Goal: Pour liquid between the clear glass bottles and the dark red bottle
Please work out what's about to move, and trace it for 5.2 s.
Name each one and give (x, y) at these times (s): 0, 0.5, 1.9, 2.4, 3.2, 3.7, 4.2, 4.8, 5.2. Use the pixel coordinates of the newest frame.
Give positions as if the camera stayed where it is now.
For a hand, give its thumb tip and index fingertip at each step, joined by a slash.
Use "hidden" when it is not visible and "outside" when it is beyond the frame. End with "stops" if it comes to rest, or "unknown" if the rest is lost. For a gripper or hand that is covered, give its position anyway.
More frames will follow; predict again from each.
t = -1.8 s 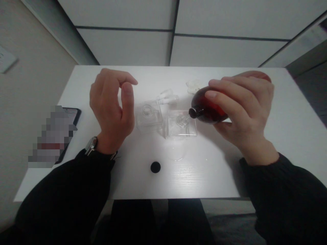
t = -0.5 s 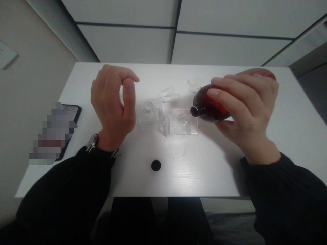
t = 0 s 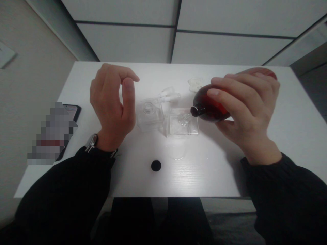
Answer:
left hand: (129, 82)/(138, 84) (125, 84)/(137, 84) (127, 82)/(135, 85) (126, 82)/(137, 85) (126, 81)/(137, 86) (128, 81)/(137, 85) (130, 81)/(137, 87) (135, 86)/(141, 89) (137, 85)/(142, 83)
right hand: (212, 106)/(201, 93) (205, 105)/(205, 92) (208, 104)/(205, 92) (207, 106)/(209, 92) (208, 105)/(207, 93) (209, 103)/(206, 95) (207, 105)/(207, 94) (210, 103)/(205, 94) (203, 108)/(218, 80)

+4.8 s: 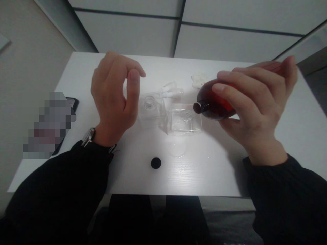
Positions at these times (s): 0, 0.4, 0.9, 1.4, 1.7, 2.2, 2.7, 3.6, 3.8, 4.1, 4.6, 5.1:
dark red bottle: (231, 94) (233, 92) (229, 83) (245, 66) (250, 62) (265, 71) (281, 85) (225, 115) (218, 118) (215, 118) (215, 120) (214, 121)
square clear glass bottle: (185, 119) (185, 119) (187, 119) (187, 117) (185, 107) (186, 103) stops
square clear glass bottle: (152, 108) (152, 108) (152, 108) (152, 108) (152, 108) (152, 108) (165, 128) (168, 133) (170, 139) stops
left hand: (136, 75)/(142, 82) (138, 74)/(143, 74) (190, 133)/(220, 72) (182, 130)/(230, 67) (184, 120)/(211, 67) (161, 111)/(152, 53) (153, 148)/(157, 113) (153, 121)/(161, 124) (153, 114)/(161, 118) (135, 92)/(136, 100) (127, 73)/(105, 98) (130, 75)/(107, 97)
right hand: (215, 99)/(212, 87) (207, 104)/(228, 71) (203, 99)/(236, 55) (228, 79)/(265, 36) (227, 77)/(269, 35) (227, 86)/(296, 34) unknown

